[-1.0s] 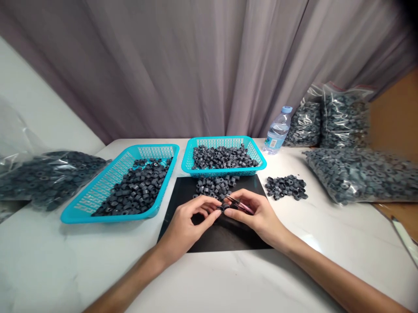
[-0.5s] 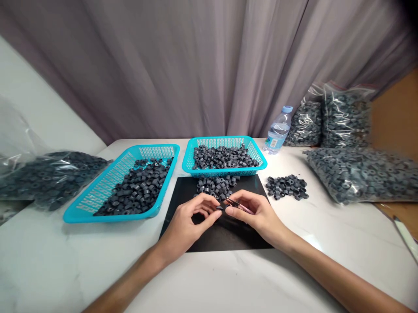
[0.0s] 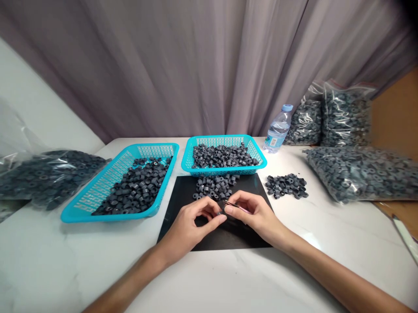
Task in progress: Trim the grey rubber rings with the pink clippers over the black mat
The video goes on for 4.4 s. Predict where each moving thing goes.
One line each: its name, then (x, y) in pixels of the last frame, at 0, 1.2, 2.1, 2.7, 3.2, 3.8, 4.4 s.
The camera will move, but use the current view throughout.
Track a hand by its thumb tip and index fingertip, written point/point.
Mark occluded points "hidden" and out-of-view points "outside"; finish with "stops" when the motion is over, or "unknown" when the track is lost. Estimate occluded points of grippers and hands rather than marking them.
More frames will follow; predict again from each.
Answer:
pink clippers: (238, 208) (238, 209) (238, 207) (237, 206) (236, 206) (228, 229) (234, 203)
left hand: (225, 217)/(220, 217) (227, 221)/(226, 219) (224, 216)/(223, 217) (225, 218)/(224, 213) (224, 217)/(224, 216) (149, 175)/(144, 172) (221, 221)/(222, 205)
right hand: (226, 209)/(230, 210) (225, 212)/(231, 214) (226, 208)/(231, 217) (226, 207)/(232, 221) (226, 205)/(234, 222) (227, 229)/(215, 224) (225, 208)/(225, 215)

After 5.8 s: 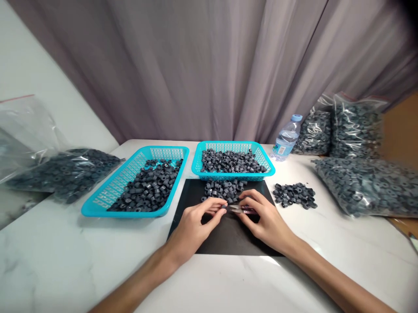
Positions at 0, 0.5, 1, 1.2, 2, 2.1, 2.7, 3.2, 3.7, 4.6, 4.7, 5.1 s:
pink clippers: (241, 209) (241, 205) (242, 205) (243, 205) (245, 216) (244, 215) (243, 212) (245, 210) (246, 209) (242, 203) stops
grey rubber ring: hidden hidden hidden hidden (231, 212) (231, 211) (228, 209) (223, 207) (226, 210) (230, 208) stops
left hand: (223, 212)/(228, 207) (220, 201)/(226, 200) (179, 180)/(179, 173) (176, 178)/(172, 165) (231, 217)/(232, 212) (229, 216)/(231, 212) (225, 211)/(226, 209) (222, 210)/(224, 207) (225, 214)/(229, 210) (228, 211)/(226, 206) stops
right hand: (241, 211)/(239, 210) (243, 208)/(235, 204) (244, 207)/(240, 208) (245, 208)/(241, 207) (234, 215)/(236, 217) (234, 214)/(235, 214) (233, 213)/(233, 214) (234, 210)/(235, 213) (236, 210)/(237, 213) (237, 206)/(234, 211) stops

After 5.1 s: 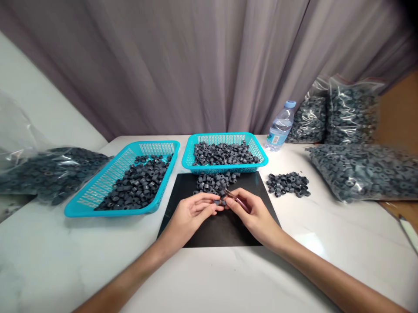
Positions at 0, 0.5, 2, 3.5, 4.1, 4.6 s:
left hand: (218, 205)/(220, 200) (221, 207)/(220, 202) (222, 212)/(220, 207) (215, 205)/(218, 199) (165, 176)/(167, 170) (205, 199)/(205, 190)
right hand: (227, 199)/(227, 205) (228, 200)/(228, 206) (222, 209)/(226, 214) (226, 201)/(232, 209) (224, 203)/(225, 207) (224, 205)/(225, 202)

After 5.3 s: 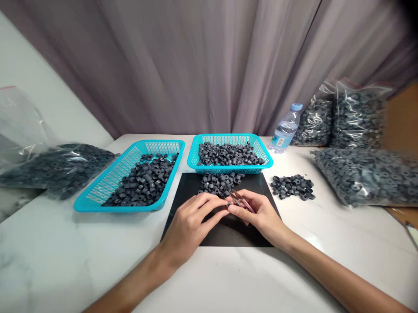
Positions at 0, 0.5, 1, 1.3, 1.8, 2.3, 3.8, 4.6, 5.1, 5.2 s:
pink clippers: (242, 203) (241, 201) (244, 200) (243, 194) (241, 202) (241, 202) (238, 196) (243, 194) stops
grey rubber ring: (229, 204) (228, 205) (228, 206) (224, 201) (227, 204) (227, 203) (217, 195) hidden hidden hidden
left hand: (223, 213)/(229, 206) (224, 210)/(231, 204) (223, 210)/(234, 201) (221, 205)/(227, 201) (226, 208)/(228, 206) (225, 206)/(230, 202) (215, 195)/(220, 192) (160, 167)/(167, 162) (219, 204)/(225, 198) (225, 209)/(229, 198)
right hand: (230, 208)/(228, 203) (231, 205)/(227, 205) (232, 204)/(230, 203) (237, 195)/(233, 201) (230, 207)/(231, 206) (231, 206)/(230, 205) (238, 197)/(225, 186) (241, 194)/(230, 195) (240, 193)/(235, 198) (238, 193)/(236, 201)

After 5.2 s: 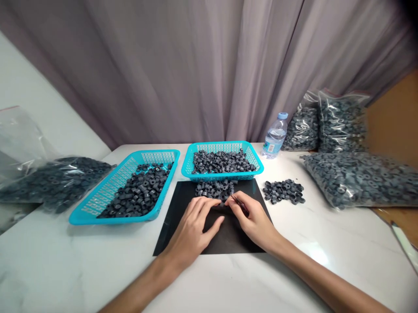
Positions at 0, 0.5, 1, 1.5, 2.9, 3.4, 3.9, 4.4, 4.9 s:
pink clippers: (238, 203) (236, 211) (235, 209) (234, 209) (234, 211) (234, 210) (237, 208) (237, 206) (244, 199)
left hand: (219, 217)/(223, 206) (217, 214)/(219, 210) (216, 210)/(219, 203) (214, 207)/(221, 205) (139, 182)/(139, 178) (206, 210)/(207, 205) (221, 215)/(219, 216) (222, 216)/(223, 212) (222, 213)/(220, 210)
right hand: (231, 201)/(229, 209) (226, 209)/(229, 212) (226, 210)/(227, 214) (228, 209)/(226, 212) (228, 211)/(222, 210) (223, 212)/(223, 211) (225, 210)/(225, 214) (226, 207)/(229, 213) (236, 197)/(235, 201)

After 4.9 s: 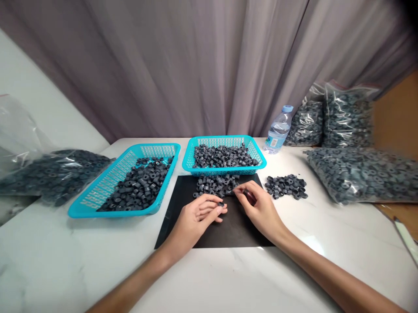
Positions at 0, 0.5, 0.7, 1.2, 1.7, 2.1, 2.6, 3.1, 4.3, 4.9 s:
pink clippers: (246, 194) (235, 201) (235, 201) (244, 196) (243, 193) (234, 199) (238, 199) stops
grey rubber ring: hidden hidden hidden hidden hidden (198, 194) (208, 196) (218, 198) (221, 207) (221, 205)
left hand: (224, 208)/(221, 204) (221, 202)/(226, 206) (220, 201)/(226, 204) (218, 201)/(225, 205) (147, 179)/(153, 165) (197, 195)/(198, 194) (206, 202)/(209, 204) (215, 209)/(215, 199) (222, 208)/(222, 204) (221, 205)/(222, 202)
right hand: (238, 191)/(236, 196) (235, 203)/(226, 202) (235, 203)/(225, 202) (239, 194)/(235, 193) (238, 193)/(234, 194) (233, 198)/(228, 202) (230, 196)/(226, 200) (228, 200)/(222, 204) (230, 194)/(232, 200) (228, 197)/(230, 204)

